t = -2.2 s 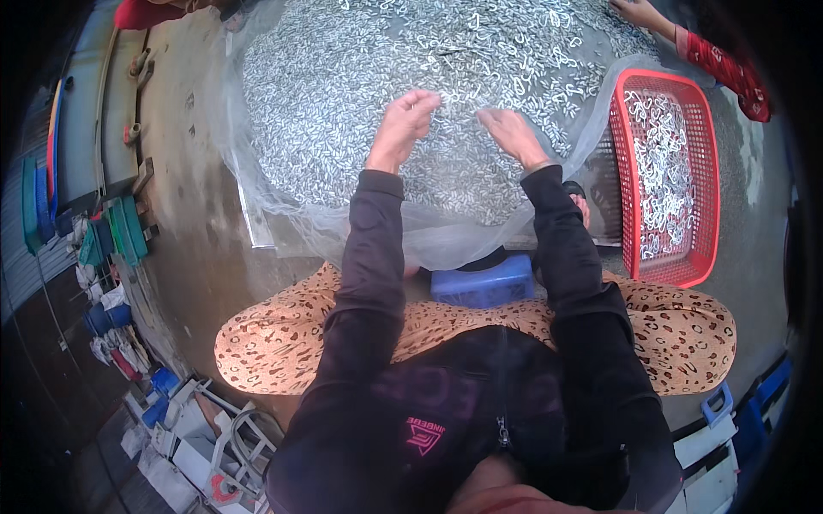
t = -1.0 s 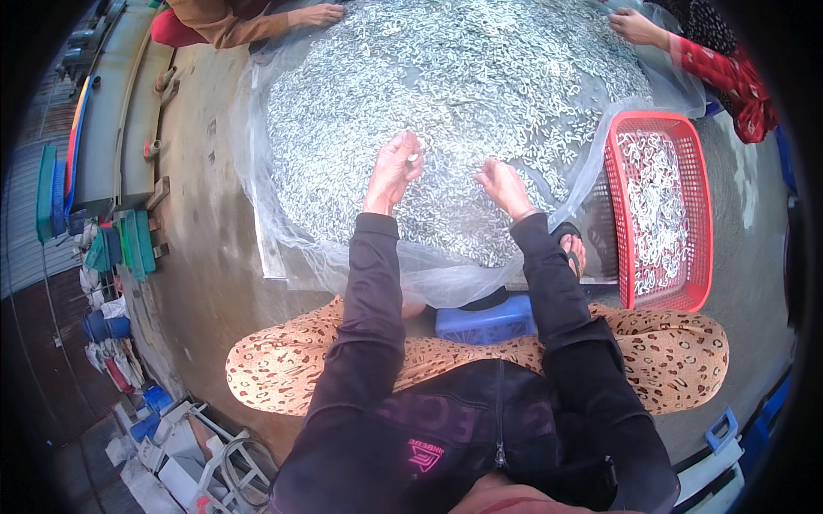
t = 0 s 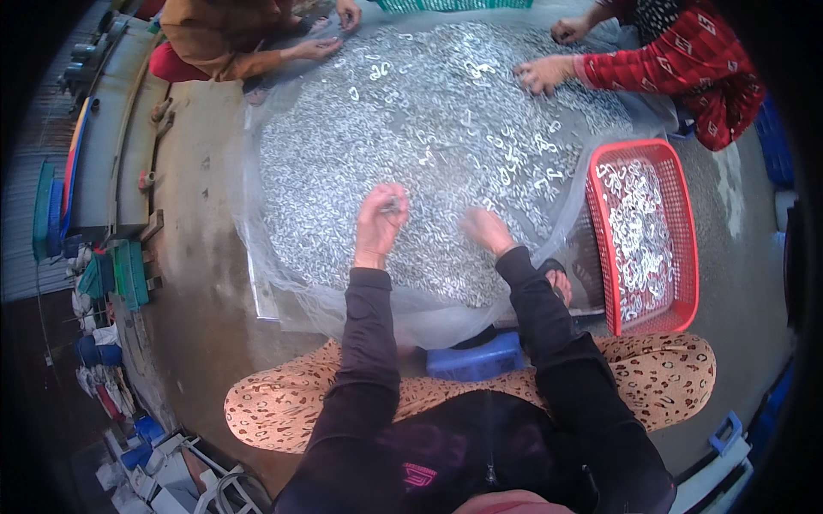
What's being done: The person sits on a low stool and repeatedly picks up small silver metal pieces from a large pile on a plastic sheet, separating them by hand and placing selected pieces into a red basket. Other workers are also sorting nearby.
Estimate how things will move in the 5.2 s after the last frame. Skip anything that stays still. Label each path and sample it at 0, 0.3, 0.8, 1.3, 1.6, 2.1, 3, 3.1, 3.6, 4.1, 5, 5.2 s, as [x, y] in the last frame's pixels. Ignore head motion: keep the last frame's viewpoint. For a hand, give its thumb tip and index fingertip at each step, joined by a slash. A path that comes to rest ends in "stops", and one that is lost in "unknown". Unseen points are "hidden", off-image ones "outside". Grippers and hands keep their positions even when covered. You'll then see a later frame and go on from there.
bunch of small curled silver pieces: [503, 215] [500, 217] [494, 221] [487, 221] [512, 220] hidden hidden hidden [520, 206] [524, 205] [531, 202] [502, 212]
bunch of small curled silver pieces: [390, 208] [400, 209] [408, 213] [418, 217] [414, 200] [413, 199] [411, 199] [426, 198] [407, 208] hidden hidden hidden
left hand: [386, 191]/[392, 190] [409, 185]/[413, 188] [429, 204]/[424, 199] [420, 196]/[429, 195] [400, 167]/[415, 186] [450, 208]/[444, 205] [420, 177]/[416, 184] [440, 190]/[437, 191] [413, 188]/[420, 185] [449, 192]/[439, 188] [451, 188]/[446, 191] [466, 196]/[463, 197]
right hand: [460, 221]/[468, 217] [474, 213]/[473, 220] [487, 203]/[485, 206] [487, 199]/[480, 207] [511, 201]/[506, 202] [477, 212]/[474, 212] [492, 203]/[498, 204] [494, 198]/[499, 201] [509, 188]/[504, 189] [479, 208]/[484, 206] [534, 176]/[527, 189] [518, 180]/[481, 178]

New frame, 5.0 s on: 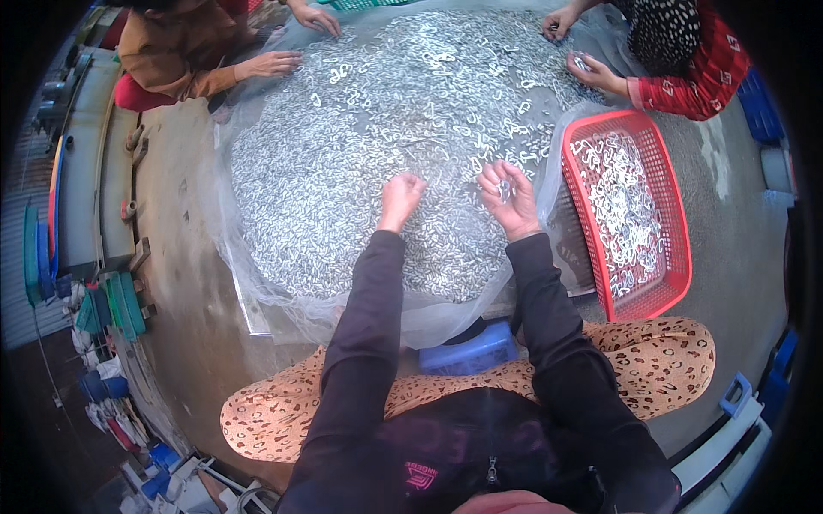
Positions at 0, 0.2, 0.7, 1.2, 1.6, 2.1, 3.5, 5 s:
bunch of small curled silver pieces: [504, 189] [476, 202] [624, 168] hidden hidden hidden hidden hidden
left hand: [423, 183]/[418, 186] [436, 191]/[434, 192] [363, 150]/[359, 144] [429, 232]/[434, 220] [363, 202]/[352, 185] [416, 221]/[413, 209] [423, 228]/[419, 230] [436, 194]/[426, 197]
right hand: [505, 161]/[499, 175] [489, 167]/[451, 169] [637, 160]/[619, 141] [547, 155]/[564, 127] [433, 219]/[425, 206] [454, 214]/[448, 198] [456, 207]/[455, 204] [505, 169]/[505, 152]

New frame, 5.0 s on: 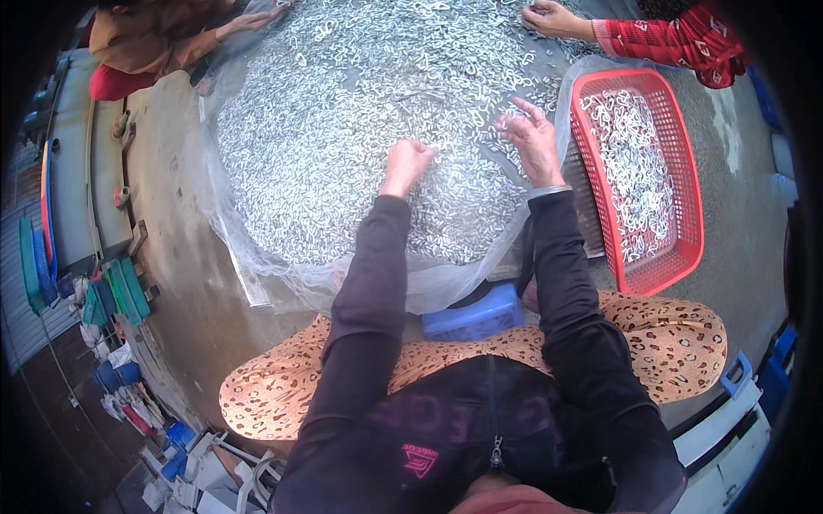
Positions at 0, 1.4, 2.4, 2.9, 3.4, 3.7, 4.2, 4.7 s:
bunch of small curled silver pieces: hidden [463, 166] [450, 162] [467, 153] [474, 150] [479, 149] [485, 147] [501, 136]
left hand: [435, 150]/[423, 153] [442, 169]/[432, 159] [430, 156]/[421, 161] [426, 149]/[420, 147] [433, 153]/[431, 152] [443, 162]/[438, 161] [475, 172]/[465, 172] [410, 164]/[407, 170]
right hand: [509, 123]/[508, 105] [458, 144]/[441, 152] [438, 141]/[431, 137] [452, 119]/[450, 125] [462, 115]/[466, 120] [454, 123]/[457, 126] [494, 117]/[495, 121] [508, 98]/[503, 110]

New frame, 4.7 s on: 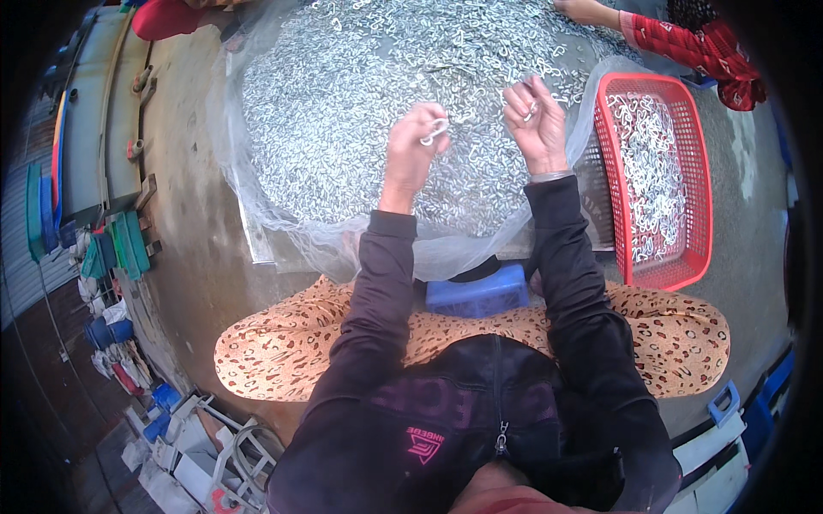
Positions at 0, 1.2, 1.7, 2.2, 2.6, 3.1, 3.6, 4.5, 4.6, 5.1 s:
bunch of small curled silver pieces: [530, 113] hidden hidden [547, 129] [541, 127] [533, 125] [525, 123] [526, 126] [529, 126] [544, 123]
bunch of small curled silver pieces: [435, 131] [401, 123] [411, 124] [423, 125] [425, 122] [428, 119] [431, 116] [371, 111] [336, 111] [357, 112]
left hand: [440, 126]/[437, 131] [420, 134]/[414, 121] [443, 149]/[438, 146] [428, 108]/[423, 109] [461, 145]/[452, 142] [408, 118]/[402, 117] [440, 99]/[447, 100] [367, 90]/[378, 88] [328, 88]/[342, 90] [393, 122]/[379, 122]
right hand: [541, 79]/[535, 89] [467, 122]/[470, 120] [514, 117]/[512, 113] [550, 100]/[546, 111] [515, 95]/[518, 93] [471, 140]/[471, 136] [510, 96]/[493, 101] [516, 108]/[503, 96] [494, 96]/[486, 85] [472, 133]/[472, 127]

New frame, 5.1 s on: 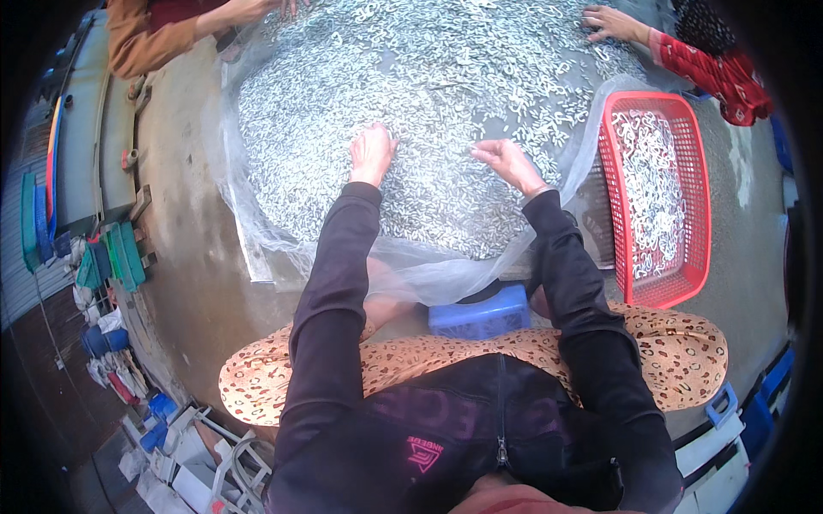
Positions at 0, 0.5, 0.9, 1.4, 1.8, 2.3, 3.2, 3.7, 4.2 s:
bunch of small curled silver pieces: [549, 145] [567, 143] [566, 142] [548, 140] [535, 139] [518, 139] [511, 160] [515, 157] [508, 149]
bunch of small curled silver pieces: [361, 132] [380, 132] hidden hidden hidden hidden hidden hidden hidden
left hand: [395, 140]/[380, 139] [374, 119]/[392, 101] [448, 121]/[435, 120] [396, 115]/[397, 124] [419, 94]/[425, 95] [445, 115]/[441, 126] [451, 150]/[449, 155] [457, 152]/[448, 162] [447, 130]/[440, 143]
right hand: [476, 153]/[475, 146] [565, 128]/[546, 105] [566, 105]/[542, 98] [464, 127]/[467, 125] [480, 155]/[485, 152] [519, 126]/[518, 134] [490, 146]/[491, 153] [498, 138]/[487, 144] [497, 123]/[490, 127]

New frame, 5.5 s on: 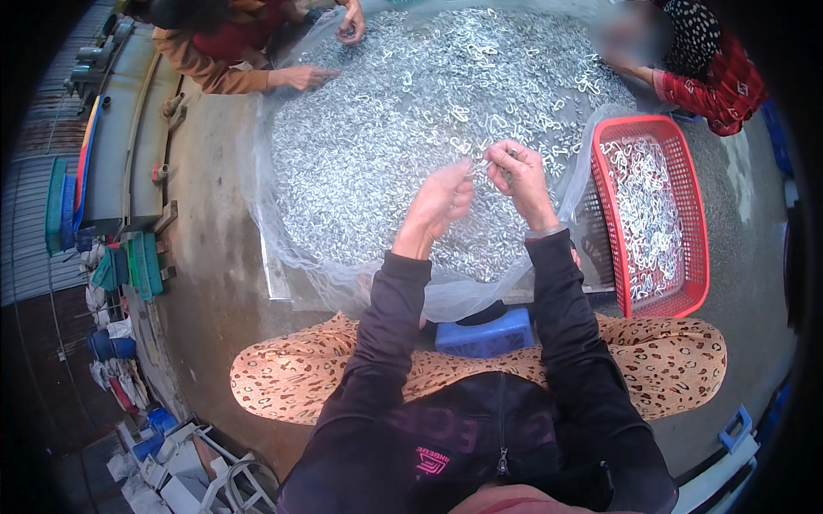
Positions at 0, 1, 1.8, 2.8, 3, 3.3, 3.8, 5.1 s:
bunch of small curled silver pieces: [505, 173] hidden [529, 156] [534, 177] [535, 181] [539, 187] [514, 187] hidden
bunch of small curled silver pieces: hidden hidden [417, 182] [379, 166] [404, 166] [442, 167] [504, 172] hidden
left hand: [466, 161]/[466, 180] [469, 156]/[473, 178] [418, 143]/[425, 156] [375, 156]/[388, 142] [406, 156]/[409, 149] [426, 186]/[419, 184] [499, 173]/[500, 150] [466, 179]/[456, 175]
right hand: [491, 149]/[486, 157] [496, 147]/[495, 146] [515, 130]/[515, 146] [512, 181]/[516, 182] [531, 161]/[532, 171] [541, 172]/[524, 166] [522, 161]/[505, 159] [510, 178]/[510, 164]

